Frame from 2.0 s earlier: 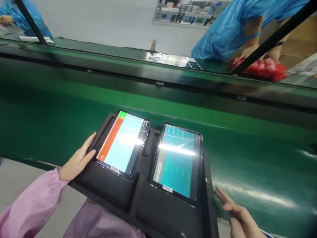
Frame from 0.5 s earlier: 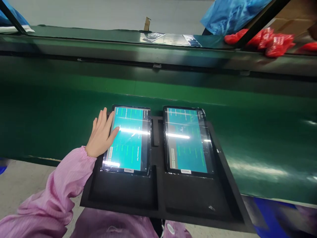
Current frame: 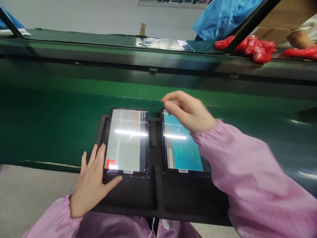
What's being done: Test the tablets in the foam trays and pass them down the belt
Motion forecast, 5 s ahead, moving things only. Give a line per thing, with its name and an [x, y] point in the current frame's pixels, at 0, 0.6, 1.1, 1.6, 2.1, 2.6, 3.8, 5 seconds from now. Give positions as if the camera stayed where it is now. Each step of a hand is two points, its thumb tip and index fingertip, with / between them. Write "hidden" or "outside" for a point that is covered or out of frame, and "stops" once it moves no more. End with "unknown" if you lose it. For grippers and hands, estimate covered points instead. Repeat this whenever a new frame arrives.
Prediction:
white earphone cable: hidden [150, 106] [148, 106] [149, 105] [147, 105] [145, 106] [168, 105] [162, 105]
left hand: [119, 173]/[106, 144] [126, 173]/[111, 145] [127, 171]/[112, 144] [128, 171]/[112, 143] [127, 170]/[112, 143] [128, 171]/[112, 143] [129, 173]/[111, 143] [124, 165]/[109, 141]

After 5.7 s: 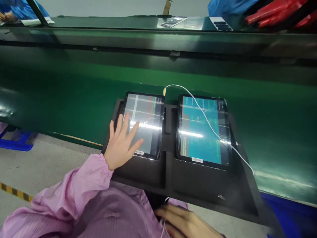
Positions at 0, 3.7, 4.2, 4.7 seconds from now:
left hand: [141, 140]/[139, 123] [138, 132]/[142, 118] [130, 122]/[130, 111] [131, 105]/[131, 95]

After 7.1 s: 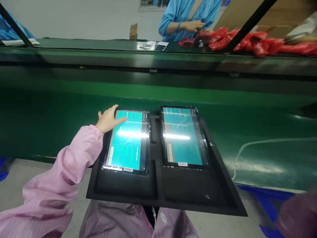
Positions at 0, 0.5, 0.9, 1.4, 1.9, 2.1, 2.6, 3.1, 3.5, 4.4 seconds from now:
black tablet: [128, 141] [128, 146] [128, 149] [126, 157] [124, 167] [117, 165] [131, 151] [135, 156] [109, 121] [128, 160]
white earphone cable: [211, 125] [300, 180] [238, 128] [212, 130] [243, 148] [241, 142] [239, 134] [235, 127] [235, 127] [216, 128]

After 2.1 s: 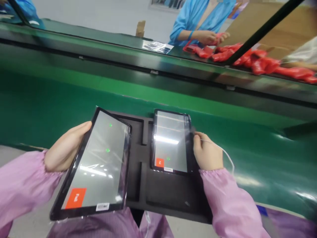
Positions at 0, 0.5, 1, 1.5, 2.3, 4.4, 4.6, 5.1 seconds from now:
black tablet: [100, 164] [118, 150] [122, 156] [95, 118] [114, 159] [119, 154] stops
black tablet: [171, 141] [171, 141] [171, 141] [172, 141] [172, 143] [169, 163] stops
white earphone cable: [225, 153] [224, 145] [221, 139] [222, 138] [205, 137] hidden [258, 163] [220, 157]
left hand: [95, 126]/[102, 120] [97, 121]/[110, 123] [98, 120]/[103, 117] [55, 109]/[67, 112] [104, 131]/[109, 130] [137, 145]/[141, 140] [155, 142]/[155, 133] [108, 131]/[110, 122]
right hand: [195, 137]/[193, 134] [197, 137]/[192, 137] [196, 135]/[191, 138] [194, 132]/[191, 136] [193, 130]/[180, 135] unknown

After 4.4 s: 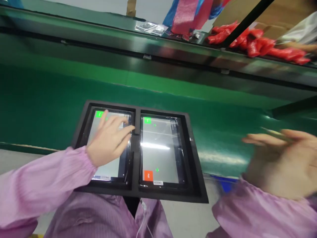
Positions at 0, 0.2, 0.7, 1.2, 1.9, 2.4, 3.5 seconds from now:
white earphone cable: hidden [247, 143] [211, 140] [208, 138] [207, 128] [198, 130] [215, 159]
left hand: [128, 134]/[133, 129] [147, 131]/[148, 121] [97, 123]/[100, 114] [95, 124]/[98, 113] [145, 137]/[149, 127] [140, 121]/[143, 116] [142, 129]/[146, 122]

